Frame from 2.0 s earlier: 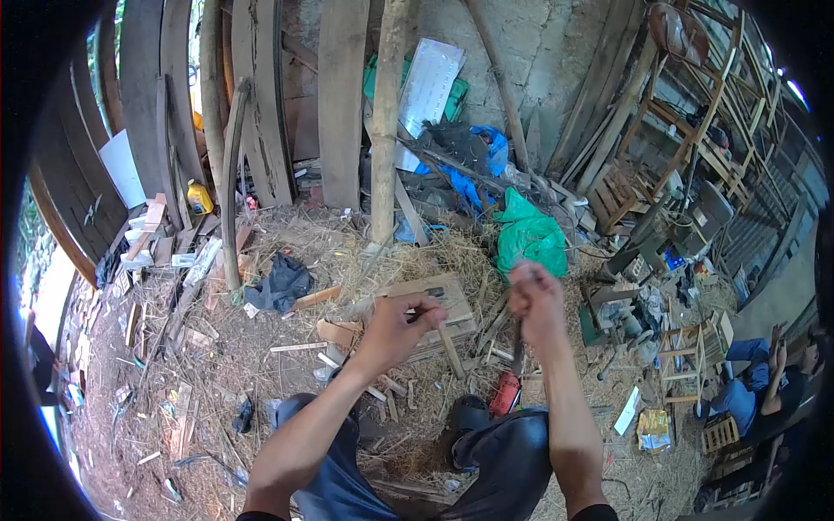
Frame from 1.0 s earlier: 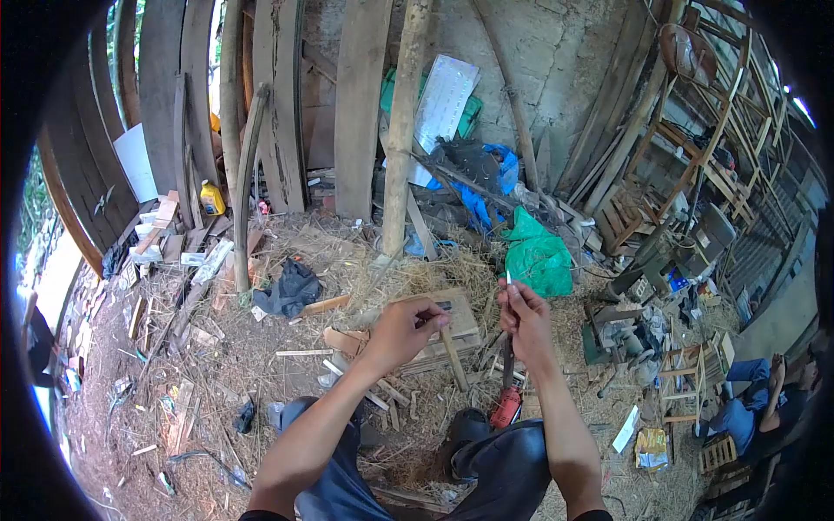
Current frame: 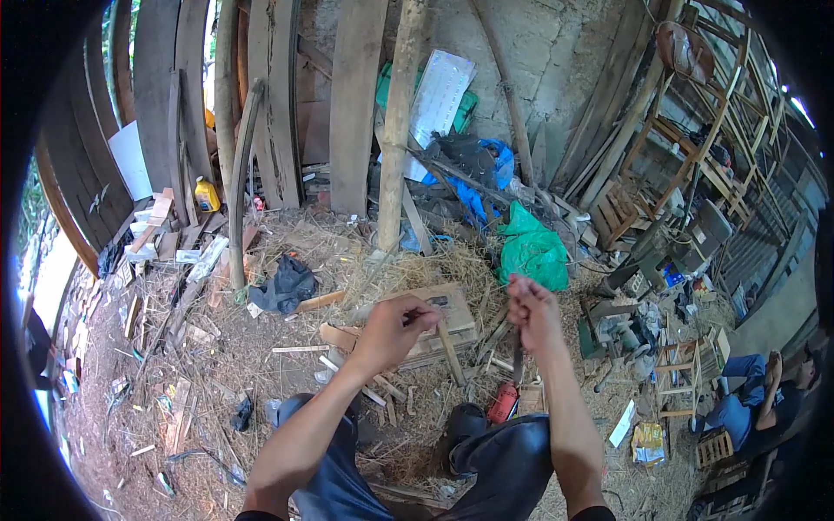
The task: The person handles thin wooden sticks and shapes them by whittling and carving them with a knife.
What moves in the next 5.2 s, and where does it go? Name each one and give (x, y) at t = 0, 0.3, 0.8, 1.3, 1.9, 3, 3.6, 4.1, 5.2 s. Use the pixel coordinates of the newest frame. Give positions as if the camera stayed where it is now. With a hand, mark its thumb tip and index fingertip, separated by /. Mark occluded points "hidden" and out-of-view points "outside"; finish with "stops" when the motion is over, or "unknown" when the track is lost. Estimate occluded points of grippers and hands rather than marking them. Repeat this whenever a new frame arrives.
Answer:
knife with dark handle: (517, 344) (497, 352) (486, 363) (501, 351) (501, 349) hidden hidden (361, 335) (385, 306)
left hand: (438, 319)/(434, 316) (442, 319)/(440, 316) (439, 318)/(441, 318) (434, 317)/(437, 328) (435, 318)/(436, 329) (403, 307)/(402, 303) (333, 299)/(332, 295) (325, 289)/(328, 287) (372, 312)/(380, 307)
right hand: (510, 288)/(502, 286) (489, 296)/(480, 293) (477, 303)/(469, 306) (497, 292)/(487, 292) (492, 296)/(484, 297) (464, 311)/(465, 302) (449, 320)/(450, 320) (333, 307)/(334, 305) (383, 271)/(383, 266)

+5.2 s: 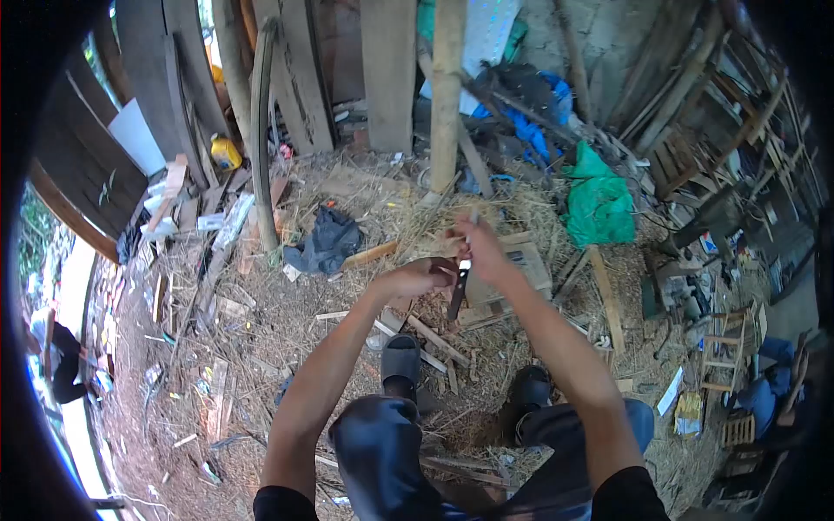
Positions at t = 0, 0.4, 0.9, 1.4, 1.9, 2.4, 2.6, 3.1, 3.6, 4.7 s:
knife with dark handle: (463, 274) (543, 271) (618, 242) (479, 268) (399, 319) (405, 324) (422, 316) (589, 239) (535, 241) (515, 212)
claw hammer with wooden handle: (522, 302) (522, 302) (522, 302) (522, 302) (522, 302) (522, 302) (522, 302) (522, 302) (522, 302) (550, 278)
thin pale wooden stick: (412, 346) (412, 346) (412, 346) (412, 346) (412, 346) (413, 349) (416, 332) (482, 283) (494, 281) (476, 254)
left hand: (447, 283)/(455, 274) (534, 306)/(535, 298) (460, 280)/(459, 269) (392, 275)/(392, 268) (382, 337)/(384, 336) (398, 324)/(394, 327) (411, 305)/(409, 303) (528, 238)/(520, 252) (541, 245)/(532, 253) (517, 208)/(511, 209)
right hand: (459, 229)/(458, 222) (537, 271)/(526, 274) (612, 262)/(610, 266) (481, 283)/(485, 282) (404, 333)/(410, 333) (410, 343)/(418, 338) (424, 330)/(432, 325) (580, 258)/(571, 261) (542, 267)/(537, 258) (531, 253)/(534, 257)

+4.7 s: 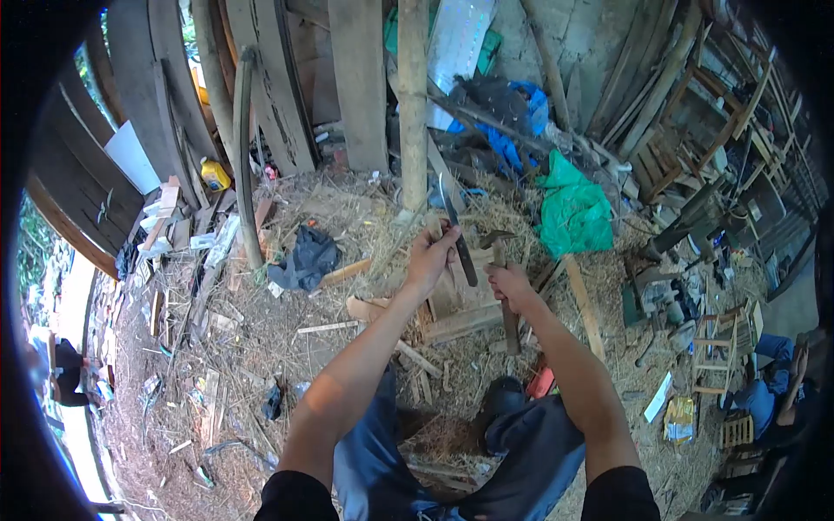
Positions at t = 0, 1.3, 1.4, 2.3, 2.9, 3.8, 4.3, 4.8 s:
knife with dark handle: (456, 232) (480, 220) (458, 204) (480, 228) (468, 233) (472, 226) (470, 221) (472, 241)
claw hammer with wooden handle: (504, 292) (492, 300) (493, 293) (498, 295) (516, 278) (510, 279) (503, 283) (503, 286)
thin pale wooden stick: (431, 271) hidden hidden (461, 265) (469, 274) stops
left hand: (457, 228)/(452, 229) (481, 215)/(486, 221) (458, 198)/(463, 204) (485, 252)/(478, 234) (475, 252)/(475, 240) (472, 252)/(465, 248) stops
right hand: (485, 268)/(489, 272) (461, 265)/(478, 233) (467, 267)/(484, 239) (477, 257)/(488, 236) (487, 262)/(487, 241) (482, 253)/(488, 238) (472, 256)/(481, 240) (472, 258)/(483, 240)

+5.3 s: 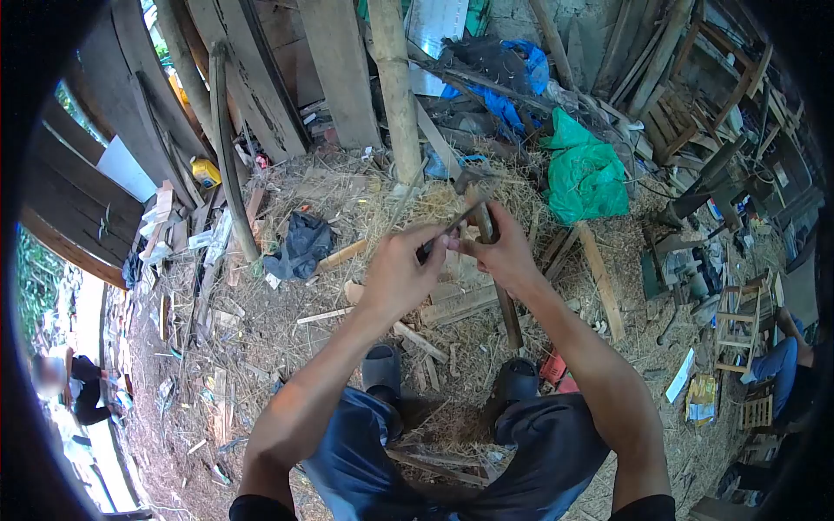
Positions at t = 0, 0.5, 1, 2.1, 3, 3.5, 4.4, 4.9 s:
knife with dark handle: (451, 227) (452, 266) (441, 266) (445, 257) (439, 245) (450, 244) stops
claw hammer with wooden handle: (498, 267) (497, 278) (489, 277) (499, 279) (573, 224) (493, 240) (481, 257) (476, 249)
thin pale wooden stick: (456, 258) (458, 275) (450, 274) (452, 265) (444, 243) (454, 248) hidden hidden
left hand: (443, 240)/(450, 232) (438, 282)/(443, 268) (425, 284)/(435, 268) (423, 274)/(431, 263) (429, 256)/(431, 252) (425, 260)/(431, 255) (439, 263)/(442, 258) (458, 258)/(444, 246)
right hand: (449, 245)/(468, 219) (453, 276)/(470, 227) (446, 279)/(462, 228) (463, 274)/(468, 234) (569, 220)/(554, 231) (502, 290)/(515, 292) (498, 300)/(511, 298) (495, 295)/(508, 288)

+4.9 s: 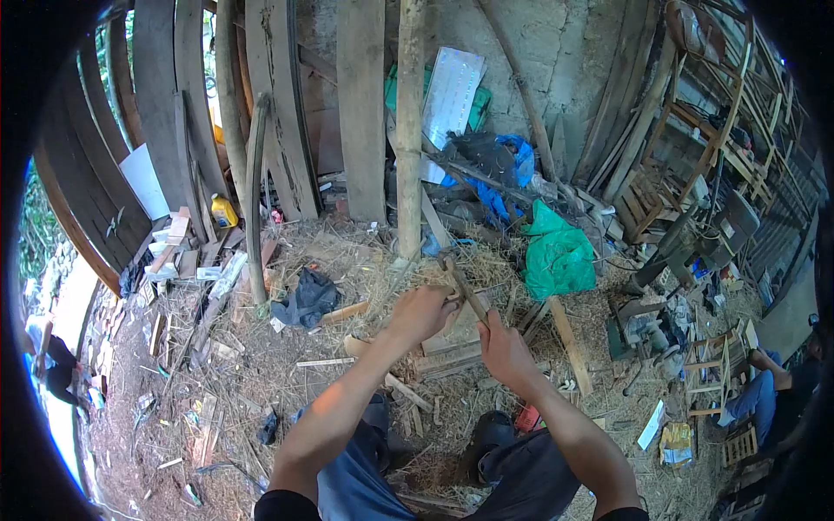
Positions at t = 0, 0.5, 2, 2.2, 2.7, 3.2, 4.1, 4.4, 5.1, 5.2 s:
knife with dark handle: (455, 298) (442, 301) (446, 305) (444, 304) (451, 310) (452, 311) (449, 318) (451, 319) (449, 316) (444, 318)
claw hammer with wooden handle: (470, 297) (486, 306) (488, 320) (492, 310) (481, 324) (553, 257) (476, 328) (486, 300) (476, 307) (471, 323)
thin pale wooden stick: hidden (456, 315) (458, 308) (453, 314) (461, 306) (464, 308) (464, 311) (464, 310) (460, 301) (456, 292)
left hand: (458, 303)/(448, 296) (440, 309)/(429, 306) (446, 314)/(434, 308) (449, 313)/(437, 306) (453, 317)/(439, 309) (449, 320)/(441, 313) (448, 327)/(441, 320) (447, 328)/(439, 319) stops
right hand: (482, 326)/(491, 325) (474, 323)/(483, 326) (482, 335)/(491, 331) (490, 318)/(501, 322) (481, 335)/(490, 328) (524, 282)/(526, 283) (478, 337)/(487, 335) (483, 324)/(489, 324) (473, 341)/(478, 342) (473, 344)/(480, 344)

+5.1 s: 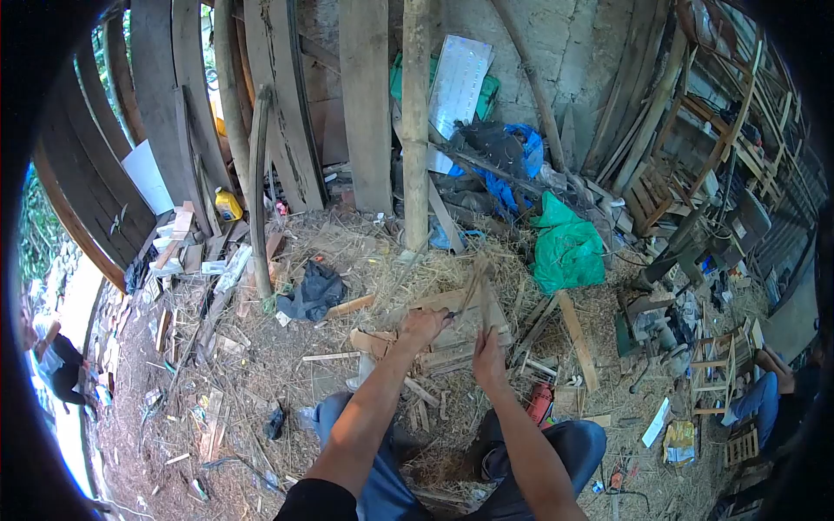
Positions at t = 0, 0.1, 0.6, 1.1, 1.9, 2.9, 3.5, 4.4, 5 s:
knife with dark handle: (456, 313) (451, 314) (442, 286) (464, 314) (446, 340) (468, 316) (449, 301) (419, 276) (397, 329)
claw hammer with wooden handle: (485, 310) (478, 325) (480, 335) (477, 344) stops
thin pale wooden stick: (468, 297) (464, 288) (423, 262) (449, 263) (450, 297) (446, 271) (423, 257) (379, 282) (360, 356)
left hand: (452, 322)/(444, 315) (449, 321)/(444, 313) (434, 297)/(426, 299) (466, 321)/(465, 322) (476, 270)/(471, 280) (464, 264)/(466, 271) (425, 236)/(435, 248) (389, 285)/(386, 286) (366, 356)/(363, 355)
right hand: (480, 339)/(486, 340) (481, 342)/(488, 342) (484, 363)/(494, 346) (464, 301)/(456, 315) (440, 345)/(448, 342) (465, 320)/(472, 324) (462, 350)/(470, 349) (399, 302)/(408, 296) (386, 346)/(388, 342)

